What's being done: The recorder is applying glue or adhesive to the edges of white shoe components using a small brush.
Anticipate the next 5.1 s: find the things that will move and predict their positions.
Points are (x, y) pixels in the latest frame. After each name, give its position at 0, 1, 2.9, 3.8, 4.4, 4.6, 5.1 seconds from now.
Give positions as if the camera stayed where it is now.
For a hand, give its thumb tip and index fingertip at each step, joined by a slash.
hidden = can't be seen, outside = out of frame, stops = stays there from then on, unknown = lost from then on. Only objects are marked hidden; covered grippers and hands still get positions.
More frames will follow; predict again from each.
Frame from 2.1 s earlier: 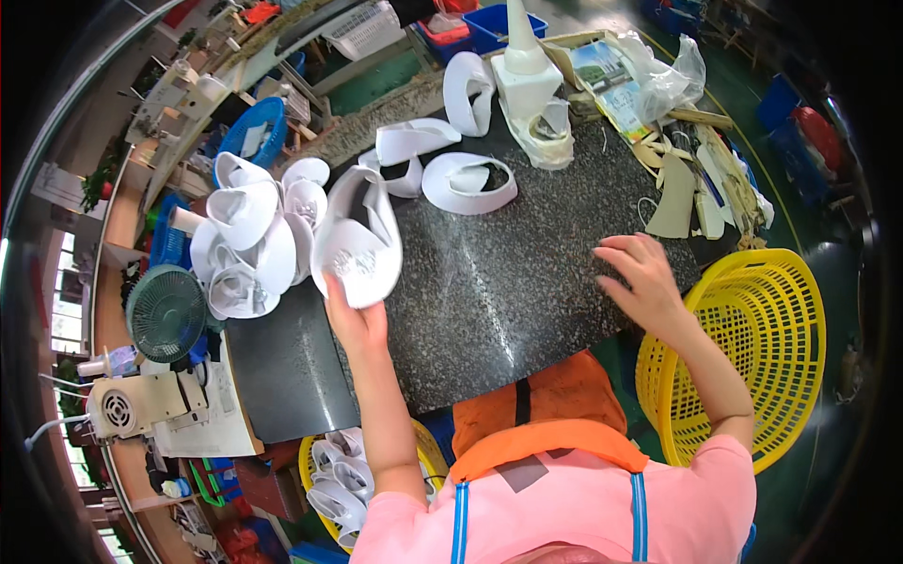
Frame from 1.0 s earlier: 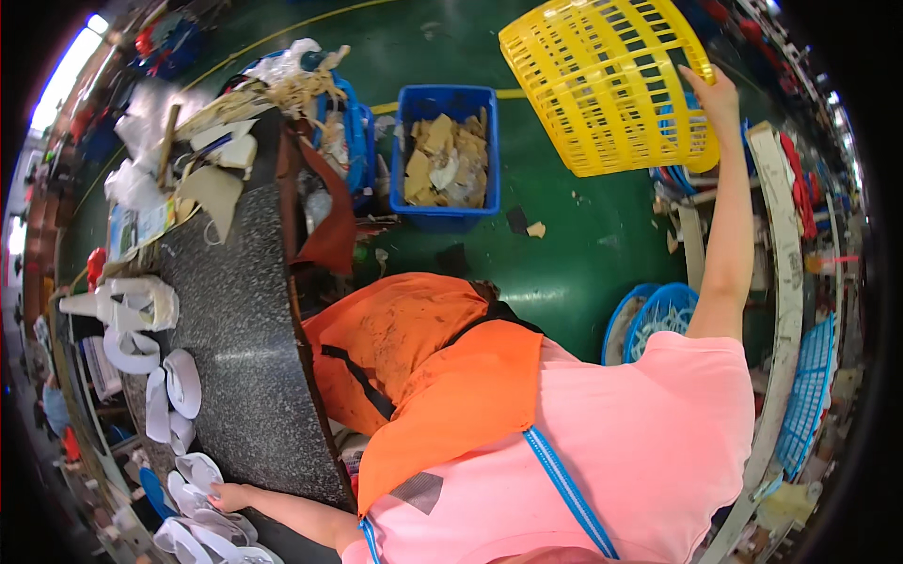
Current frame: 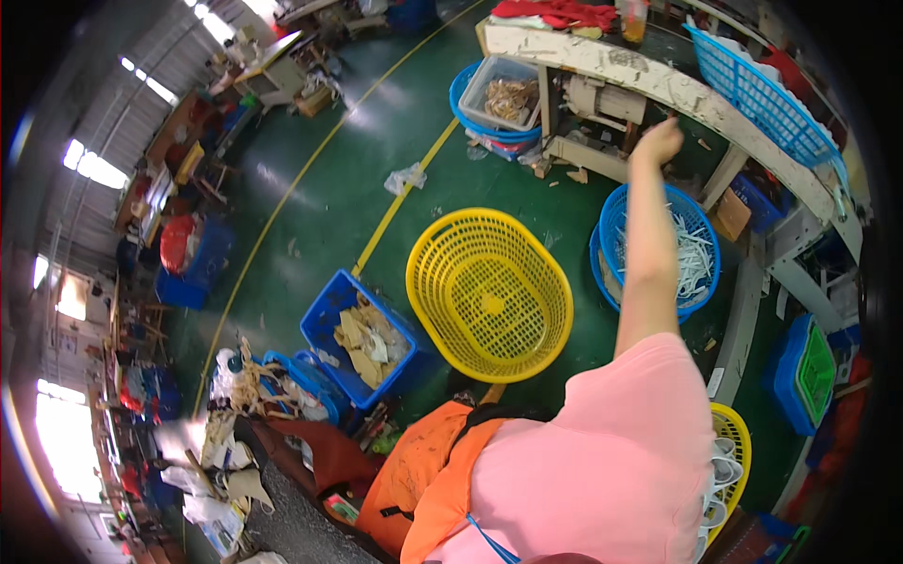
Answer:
blue basket of white pieces: (765, 99) (770, 94) (263, 277) (297, 391) stops
left hand: (338, 532)/(332, 538) (348, 544)/(346, 549) outside outside outside outside outside
right hand: (671, 117)/(661, 123) (790, 141)/(797, 147) (380, 236)/(385, 227) (420, 423)/(419, 419) (405, 478)/(408, 475) (400, 483)/(403, 487) (393, 488)/(396, 495)

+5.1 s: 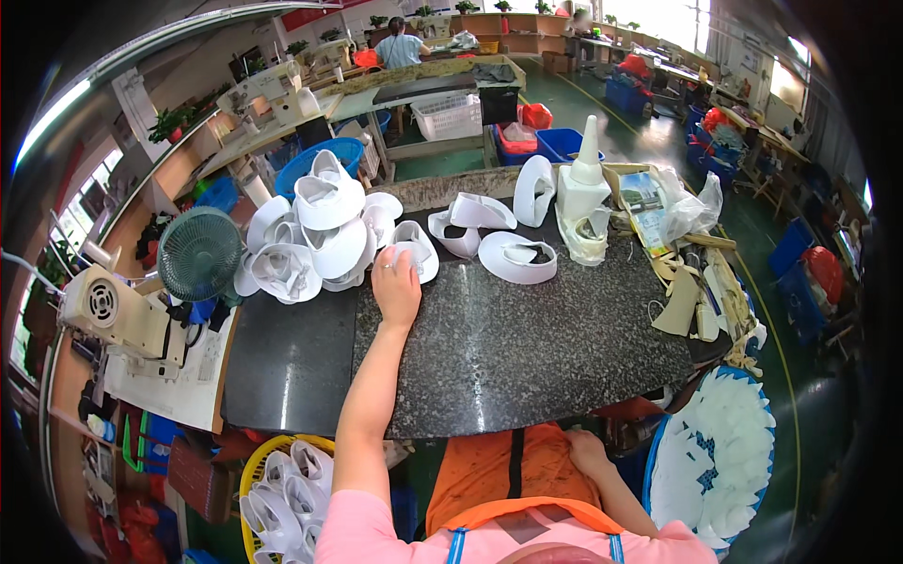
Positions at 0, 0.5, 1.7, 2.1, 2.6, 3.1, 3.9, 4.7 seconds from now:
left hand: (410, 269)/(402, 251) (580, 411)/(586, 364) (620, 443)/(624, 413) (609, 437)/(598, 392) (613, 447)/(615, 406) (611, 452)/(607, 405) (635, 478)/(652, 428) (550, 339)/(555, 302)
right hand: (573, 440)/(564, 431) (576, 358)/(563, 340) (610, 342)/(601, 376) (596, 364)/(579, 367) (606, 357)/(605, 390) (596, 388)/(586, 390) (625, 361)/(604, 372) (602, 356)/(593, 373)

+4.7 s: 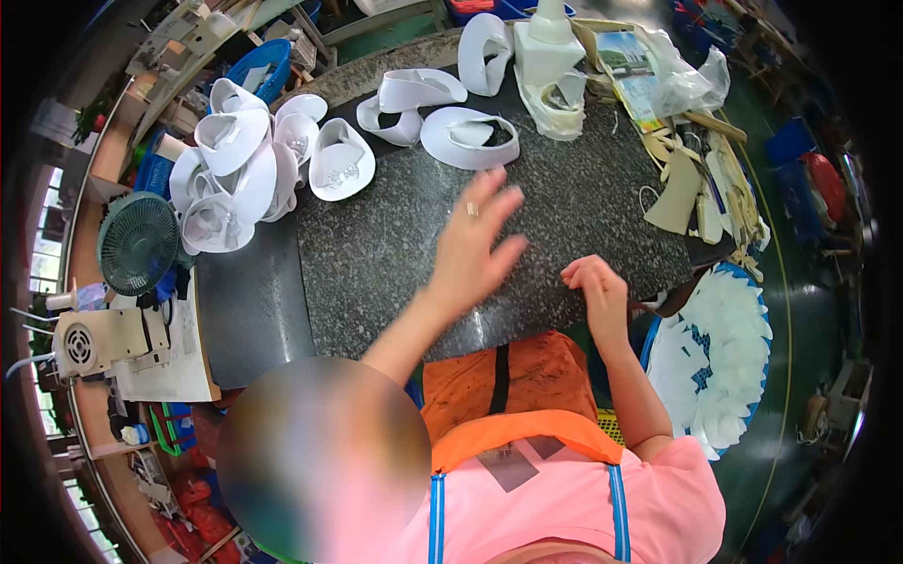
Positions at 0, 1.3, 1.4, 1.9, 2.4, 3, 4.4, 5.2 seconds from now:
plain white shoe upper: (470, 138) (469, 215) (465, 200) (448, 216) (456, 211) (438, 223) (267, 263) hidden
beige fan-shaped sheet: (676, 196) (676, 196) (676, 196) (676, 196) (676, 196) (676, 196) (417, 195) (444, 316)
left hand: (516, 244)/(517, 200) (434, 226)/(437, 212) (418, 218)/(423, 202) (437, 237)/(407, 204) (448, 283)/(454, 252) (417, 270)/(429, 252) (248, 297)/(247, 280) (424, 234)/(449, 226)
right hand: (583, 264)/(572, 284) (482, 229)/(484, 178) (487, 212)/(507, 156) (469, 240)/(457, 220) (466, 234)/(462, 236) (455, 240)/(446, 233) (425, 157)/(429, 155) (435, 273)/(451, 267)

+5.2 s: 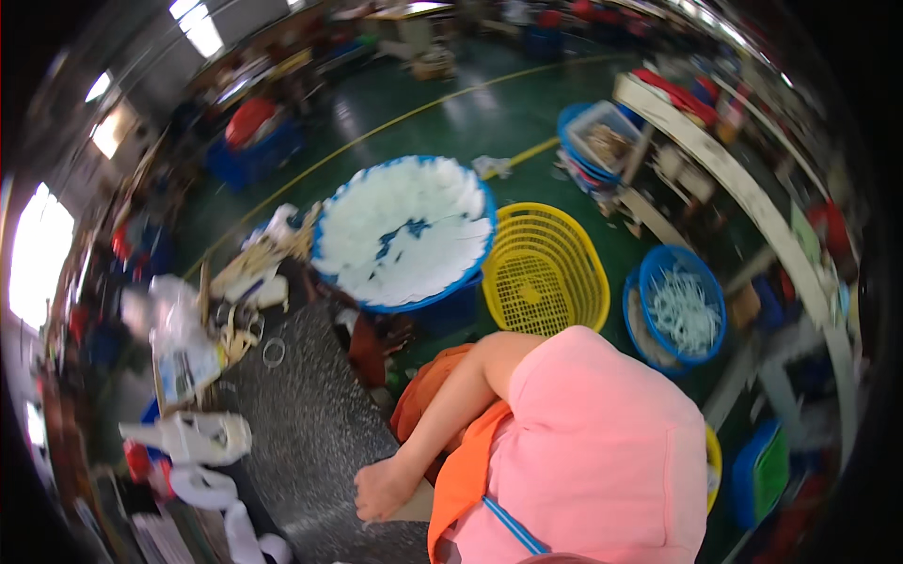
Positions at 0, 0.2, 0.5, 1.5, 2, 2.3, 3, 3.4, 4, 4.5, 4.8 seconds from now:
plain white shoe upper: hidden hidden hidden outside outside outside outside outside (373, 556) outside outside
beige fan-shaped sheet: (416, 503) (402, 508) (385, 512) (328, 525) (319, 514) (306, 495) (327, 498) (326, 499) hidden hidden hidden
left hand: (345, 534)/(335, 516) (339, 515)/(331, 494) (337, 525)/(327, 505) outside outside outside outside outside outside outside outside
right hand: (380, 519)/(371, 508) (374, 519)/(367, 506) (375, 535)/(362, 521) (297, 536)/(292, 527) (294, 524)/(289, 512) (277, 503)/(273, 489) (313, 517)/(297, 506) (318, 518)/(313, 506) (420, 155)/(419, 135) (453, 133)/(452, 122) (453, 116)/(451, 106)

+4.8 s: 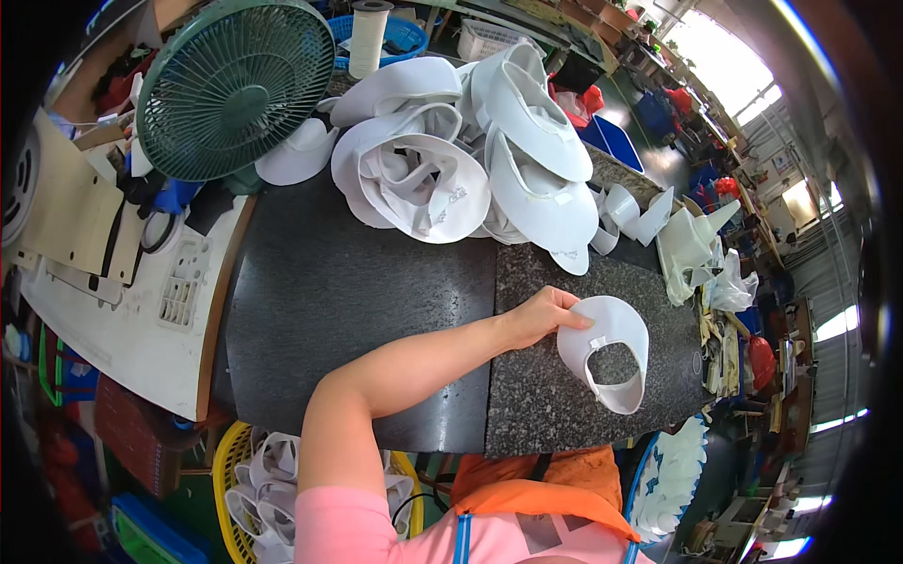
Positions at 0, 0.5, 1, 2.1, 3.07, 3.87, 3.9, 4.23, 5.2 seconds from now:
plain white shoe upper: (604, 352) (579, 418) (579, 404) (575, 408) (568, 395) (577, 387) (578, 386) (581, 385) (574, 388)
beige fan-shaped sheet: hidden (647, 359) (596, 294) hidden (600, 278) (635, 271) (636, 279) (597, 369) (622, 273)
left hand: (589, 324)/(598, 321) (565, 370)/(577, 371) (559, 359)/(569, 361) (549, 367)/(552, 368) (543, 353)/(556, 351) stops
right hand: (712, 544)/(714, 544) (665, 329)/(662, 321) (614, 275)/(621, 282) (552, 377)/(562, 376) (625, 268)/(627, 271) (651, 251)/(653, 256) (652, 252)/(653, 256) (604, 339)/(615, 333) (636, 263)/(637, 265)

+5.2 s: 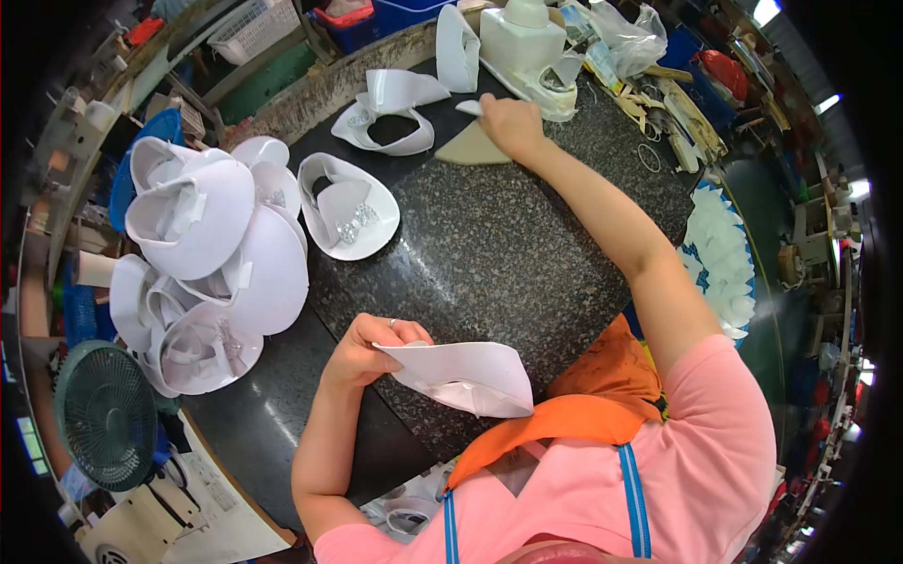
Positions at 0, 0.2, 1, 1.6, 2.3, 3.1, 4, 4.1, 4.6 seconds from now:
plain white shoe upper: (460, 376) (447, 369) (435, 283) (509, 169) (497, 207) (490, 212) (493, 208) (484, 218) (506, 143)
beige fan-shaped sheet: (473, 144) (512, 174) (632, 132) (645, 121) stops
small glue brush: hidden hidden (532, 90) (547, 77) (581, 132) (496, 228) (568, 141) (590, 111) (511, 187)
left hand: (399, 373)/(405, 358) (378, 360)/(391, 351) (386, 313)/(369, 276) (509, 218)/(524, 198) (497, 267)/(501, 245) (491, 276)/(493, 263) (474, 276)/(479, 264) (444, 276)/(439, 269) (478, 132)/(474, 106)
right hand: (480, 118)/(485, 117) (512, 126)/(526, 129) (636, 128)/(639, 120) (559, 65)/(553, 59) (594, 107)/(577, 111) (529, 218)/(502, 213) (587, 144)/(568, 124) (602, 120)/(586, 97) (552, 184)/(534, 170)

